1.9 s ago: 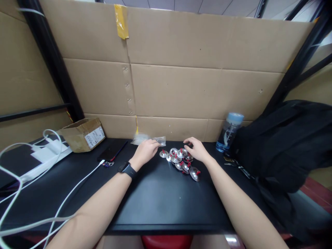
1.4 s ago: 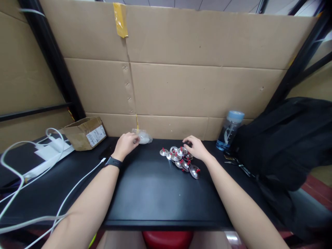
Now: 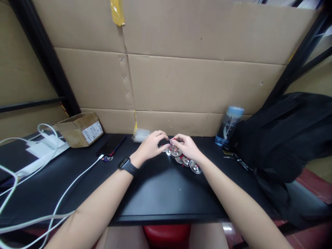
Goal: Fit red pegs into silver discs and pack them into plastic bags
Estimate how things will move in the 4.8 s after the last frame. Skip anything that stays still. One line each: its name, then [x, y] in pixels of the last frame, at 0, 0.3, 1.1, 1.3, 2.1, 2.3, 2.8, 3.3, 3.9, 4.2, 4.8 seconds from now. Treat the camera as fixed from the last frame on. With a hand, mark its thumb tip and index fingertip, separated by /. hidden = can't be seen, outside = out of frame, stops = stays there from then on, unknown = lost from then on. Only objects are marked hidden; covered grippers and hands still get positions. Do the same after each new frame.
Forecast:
silver disc: [172, 143] [170, 143] [192, 145] hidden hidden hidden hidden hidden hidden hidden hidden
silver disc: hidden hidden [183, 147] [183, 147] [174, 146] [172, 145] [191, 137] [195, 147] hidden hidden hidden
silver disc: hidden hidden hidden hidden hidden hidden [189, 151] [189, 151] [189, 151] [183, 142] [180, 141]
red peg: [171, 142] [170, 142] [153, 149] hidden hidden hidden [153, 151] [153, 151] hidden hidden hidden
red peg: hidden hidden [183, 147] [183, 147] [175, 145] [170, 145] [158, 143] [152, 148] hidden hidden hidden
red peg: hidden hidden hidden hidden hidden hidden hidden [189, 148] [186, 143] [183, 140] [177, 139]
left hand: [166, 144]/[168, 141] [169, 144]/[169, 144] [153, 147]/[153, 149] [155, 147]/[156, 149] [172, 149]/[175, 146] [173, 148]/[173, 147] [156, 141]/[155, 143] [151, 148]/[150, 149] [152, 151]/[153, 150] [164, 146]/[164, 146] [168, 146]/[169, 147]
right hand: [171, 141]/[173, 143] [170, 142]/[173, 143] [189, 144]/[190, 145] [186, 145]/[187, 147] [177, 143]/[179, 147] [172, 144]/[176, 148] [184, 140]/[189, 138] [193, 148]/[194, 147] [190, 149]/[190, 149] [183, 140]/[185, 141] [179, 141]/[182, 138]

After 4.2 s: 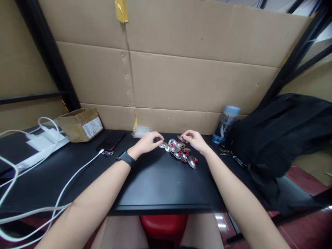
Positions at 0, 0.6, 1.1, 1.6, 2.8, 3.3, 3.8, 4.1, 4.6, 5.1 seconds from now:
silver disc: [182, 138] [179, 137] [194, 144] hidden hidden hidden hidden hidden hidden hidden
silver disc: hidden hidden [186, 150] [189, 146] [194, 141] [194, 144] hidden hidden hidden hidden
silver disc: hidden hidden hidden hidden hidden hidden [179, 143] [181, 139] [170, 139] [173, 141]
red peg: [182, 136] [176, 135] [153, 144] hidden hidden hidden hidden hidden hidden hidden
red peg: hidden hidden hidden [190, 145] [156, 142] [154, 145] hidden hidden hidden hidden
left hand: [163, 142]/[164, 142] [168, 142]/[168, 143] [151, 144]/[151, 146] [159, 141]/[160, 143] [154, 142]/[153, 143] [154, 145]/[153, 145] [156, 143]/[155, 142] [157, 141]/[157, 141] [169, 139]/[170, 139] [166, 138]/[166, 142]
right hand: [182, 136]/[184, 138] [178, 137]/[181, 135] [193, 145]/[193, 144] [192, 144]/[189, 144] [193, 137]/[194, 134] [193, 143]/[193, 143] [178, 143]/[175, 144] [183, 139]/[179, 138] [170, 143]/[169, 136] [171, 145]/[172, 134]

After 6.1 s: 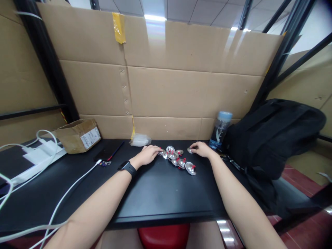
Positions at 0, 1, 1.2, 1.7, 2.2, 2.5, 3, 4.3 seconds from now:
silver disc: [161, 153] [161, 166] [161, 166] [169, 151] [185, 143] [191, 150] hidden hidden
silver disc: [179, 152] [179, 152] [179, 152] [179, 152] [179, 152] [179, 152] [180, 152] [185, 144]
red peg: [160, 150] [160, 150] [160, 167] [165, 152] [155, 149] [152, 152] hidden hidden
red peg: hidden hidden hidden hidden [179, 152] [179, 152] [180, 152] [159, 148]
left hand: [158, 151]/[163, 151] [169, 150]/[168, 145] [163, 159]/[163, 159] [164, 154]/[164, 155] [154, 148]/[152, 149] [150, 150]/[150, 152] [156, 149]/[159, 150] [156, 148]/[155, 150]
right hand: [192, 150]/[190, 148] [167, 155]/[167, 150] [171, 152]/[170, 150] [168, 159]/[166, 146] [182, 148]/[183, 143] [190, 153]/[190, 149] [184, 153]/[179, 151] [187, 141]/[184, 141]

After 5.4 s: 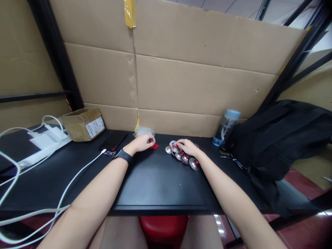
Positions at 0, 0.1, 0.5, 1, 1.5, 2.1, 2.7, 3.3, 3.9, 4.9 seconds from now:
silver disc: [173, 145] [173, 144] [178, 141] [173, 142] [175, 141] [189, 137] hidden hidden hidden hidden
silver disc: hidden hidden hidden hidden hidden [176, 150] [177, 140] [177, 138] [176, 137] [194, 146]
red peg: hidden hidden [180, 142] [173, 141] [171, 140] [154, 142] hidden hidden hidden hidden
red peg: hidden hidden hidden hidden hidden [178, 147] [179, 138] [176, 136] [171, 133] [155, 144]
left hand: [155, 144]/[155, 145] [156, 143]/[156, 144] [168, 146]/[171, 146] [174, 143]/[175, 142] [171, 142]/[170, 143] [154, 140]/[152, 141] [172, 142]/[173, 141] [173, 138]/[175, 138] [169, 136]/[171, 135] [157, 141]/[154, 142]
right hand: [177, 144]/[175, 145] [178, 143]/[175, 144] [182, 142]/[177, 140] [174, 142]/[174, 137] [173, 143]/[173, 138] [192, 139]/[190, 134] [180, 141]/[181, 137] [180, 141]/[181, 137] [178, 136]/[179, 134] [197, 151]/[195, 150]

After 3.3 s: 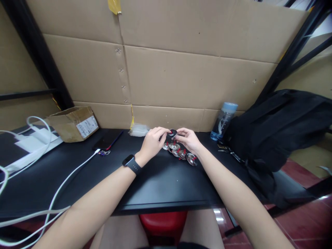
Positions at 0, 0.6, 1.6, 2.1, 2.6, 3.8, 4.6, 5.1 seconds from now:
silver disc: [173, 133] [171, 133] [191, 142] hidden hidden hidden hidden hidden
silver disc: [166, 146] [166, 146] [166, 146] [167, 147] [165, 138] [190, 137] hidden hidden
silver disc: hidden hidden [175, 145] [175, 145] [175, 145] [175, 145] [173, 144] [167, 138]
red peg: [172, 132] [166, 129] [151, 141] hidden hidden hidden hidden hidden
red peg: [167, 143] [167, 143] [167, 143] [167, 141] [167, 138] [152, 138] hidden hidden
left hand: [168, 134]/[170, 134] [164, 133]/[166, 132] [152, 138]/[150, 139] [162, 147]/[172, 146] [163, 140]/[168, 137] [151, 138]/[152, 137] [155, 138]/[158, 139] [167, 139]/[168, 139]
right hand: [175, 137]/[176, 132] [174, 132]/[174, 130] [194, 146]/[192, 145] [180, 142]/[178, 143] [170, 143]/[170, 138] [189, 140]/[190, 135] [174, 142]/[172, 142] [173, 139]/[169, 135]

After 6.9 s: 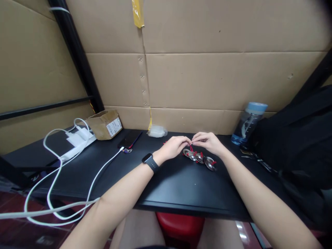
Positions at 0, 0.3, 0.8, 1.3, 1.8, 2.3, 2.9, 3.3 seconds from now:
silver disc: [190, 144] [189, 146] [211, 141] [210, 143] [211, 144] hidden hidden hidden
silver disc: [187, 153] [187, 153] [187, 153] [187, 153] [188, 150] [187, 138] [207, 140] hidden
red peg: [191, 147] [189, 144] [168, 140] [168, 142] hidden hidden hidden hidden
red peg: hidden hidden hidden [185, 153] [186, 152] [188, 135] [167, 141] hidden
left hand: [188, 144]/[193, 145] [188, 149]/[190, 151] [165, 138]/[165, 140] [167, 143]/[167, 142] [175, 144]/[176, 144] [185, 141]/[185, 140] [167, 140]/[166, 141] [171, 140]/[171, 141]
right hand: [193, 145]/[192, 143] [192, 148]/[190, 146] [212, 136]/[208, 135] [209, 140]/[206, 137] [189, 156]/[183, 146] [187, 142]/[192, 137] [206, 145]/[206, 140] [203, 147]/[204, 145]

